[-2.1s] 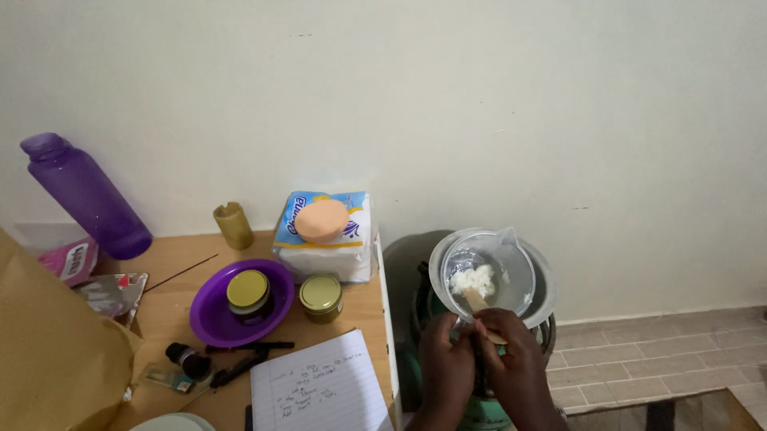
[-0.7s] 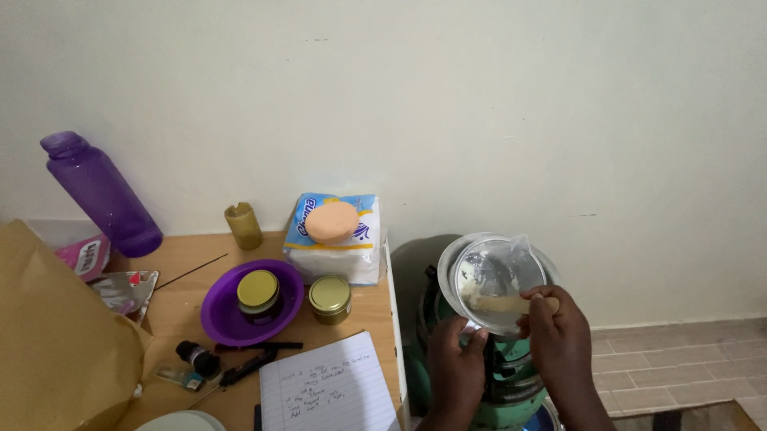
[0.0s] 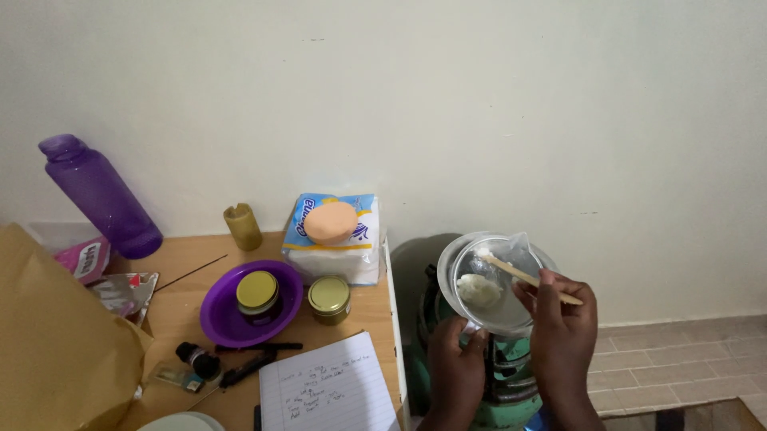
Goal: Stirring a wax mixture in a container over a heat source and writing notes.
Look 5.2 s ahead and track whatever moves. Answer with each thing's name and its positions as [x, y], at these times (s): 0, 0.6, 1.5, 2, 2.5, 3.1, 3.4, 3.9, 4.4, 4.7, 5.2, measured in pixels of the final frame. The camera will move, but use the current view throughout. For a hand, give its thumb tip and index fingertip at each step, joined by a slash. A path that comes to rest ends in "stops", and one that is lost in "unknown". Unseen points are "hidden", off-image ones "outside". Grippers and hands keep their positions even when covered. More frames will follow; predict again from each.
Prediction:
wooden stirring stick: [532, 280] [536, 294] [521, 312] [511, 318] [506, 315] [511, 297] [498, 283] [502, 299] [522, 295] [511, 306] [526, 288]
right hand: [548, 276]/[548, 285] [544, 291]/[533, 289] [533, 306]/[527, 310] [521, 314]/[518, 318] [506, 315]/[503, 317] [514, 301]/[514, 286] [510, 302]/[500, 281] [521, 300]/[501, 295] [540, 288]/[522, 291] [538, 295]/[516, 301] [550, 296]/[532, 281]

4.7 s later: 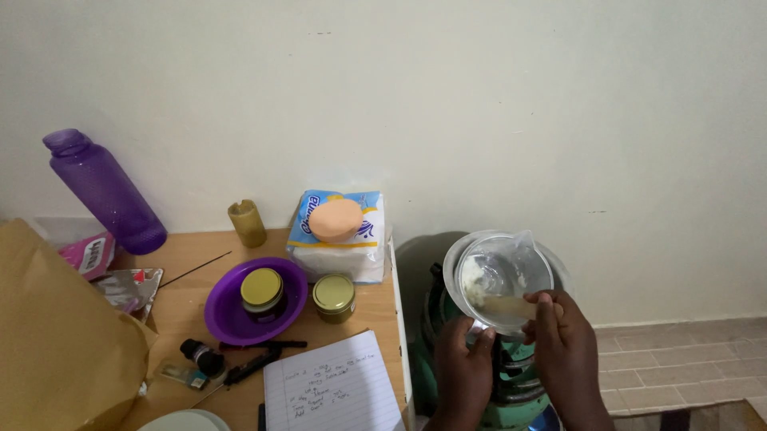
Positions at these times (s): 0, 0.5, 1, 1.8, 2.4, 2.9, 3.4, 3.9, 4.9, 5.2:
wooden stirring stick: [519, 308] [535, 290] [533, 307] [537, 312] [506, 311] [514, 306] [528, 305] [567, 314] [642, 365] [656, 376]
clear plastic measuring jug: [507, 283] [506, 282] [506, 283] [506, 283] [505, 284] [506, 283] [514, 286] [507, 283] [519, 290] [520, 291]
right hand: [547, 297]/[524, 302] [560, 298]/[542, 282] [557, 304]/[536, 305] [575, 309]/[546, 307] [522, 321]/[504, 312] [524, 318]/[511, 309] [541, 323]/[531, 311] [606, 321]/[581, 309] [701, 378]/[678, 374] [715, 384]/[682, 382]

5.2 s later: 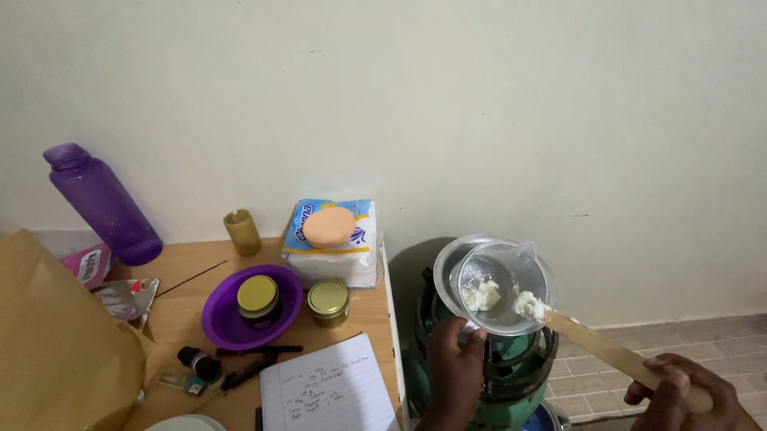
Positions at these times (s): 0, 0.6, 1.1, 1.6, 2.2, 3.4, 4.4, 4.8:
wooden stirring stick: [623, 359] [620, 339] [585, 312] [601, 333] [612, 342] [613, 329] [580, 333] [553, 339]
right hand: [673, 363]/[647, 364] [683, 345]/[675, 353] [616, 312]/[623, 309] [630, 337]/[651, 345] [640, 348]/[658, 354] [634, 333]/[627, 328] [597, 338]/[597, 336] [572, 340]/[569, 340]

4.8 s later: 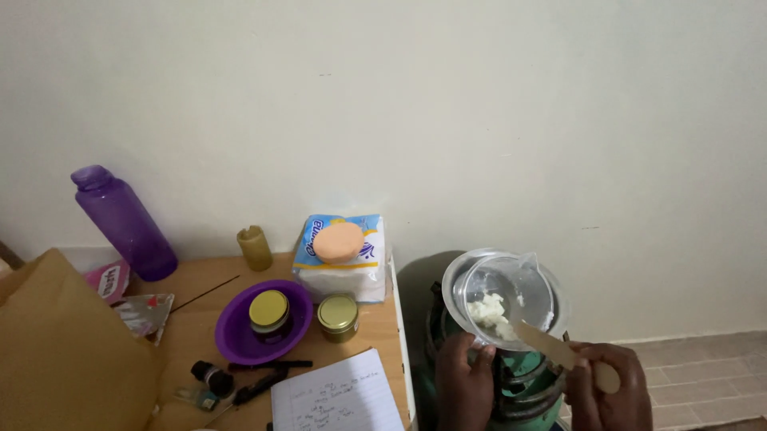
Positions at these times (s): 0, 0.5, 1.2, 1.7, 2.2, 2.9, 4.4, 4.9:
wooden stirring stick: [563, 354] [536, 330] [528, 324] [512, 322] [515, 338] [495, 334] [530, 306] [527, 299]
right hand: [583, 355]/[579, 355] [553, 328]/[554, 327] [544, 327]/[532, 327] [516, 337]/[509, 337] [525, 338]/[519, 342] [495, 335]/[489, 336] [536, 305]/[529, 306] [549, 315]/[538, 287]

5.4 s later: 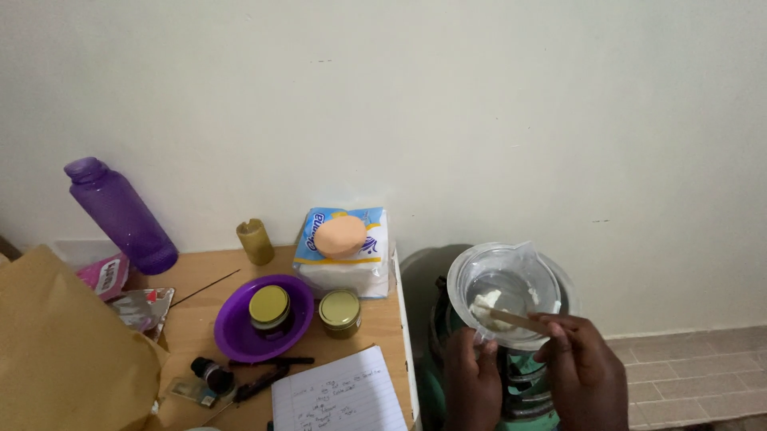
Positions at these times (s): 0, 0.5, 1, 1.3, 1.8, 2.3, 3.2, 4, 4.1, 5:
wooden stirring stick: [525, 323] [524, 321] [548, 303] [540, 317] [523, 331] [533, 316] [521, 333] [528, 318] [526, 318] [532, 311]
right hand: [554, 325]/[539, 318] [542, 346]/[522, 321] [580, 326]/[567, 320] [570, 328]/[553, 320] [546, 333]/[531, 330] [556, 338]/[542, 327] [556, 343]/[535, 343] [544, 340]/[534, 331] [541, 340]/[532, 331] [567, 326]/[544, 315]

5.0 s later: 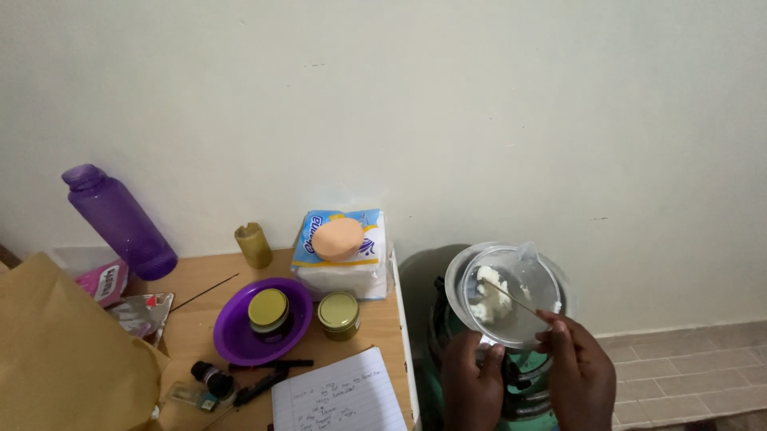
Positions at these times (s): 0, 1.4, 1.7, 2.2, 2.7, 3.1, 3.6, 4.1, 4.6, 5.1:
wooden stirring stick: [527, 309] [510, 323] [509, 308] [531, 307] [540, 314] [531, 309] [536, 296] [530, 319] [512, 301] [529, 305]
right hand: [562, 323]/[540, 313] [520, 341]/[508, 329] [521, 326]/[510, 307] [556, 318]/[545, 303] [563, 321]/[552, 307] [562, 333]/[563, 293] [566, 329]/[547, 309] [558, 326]/[546, 310] [533, 311]/[516, 294] [537, 316]/[530, 314]

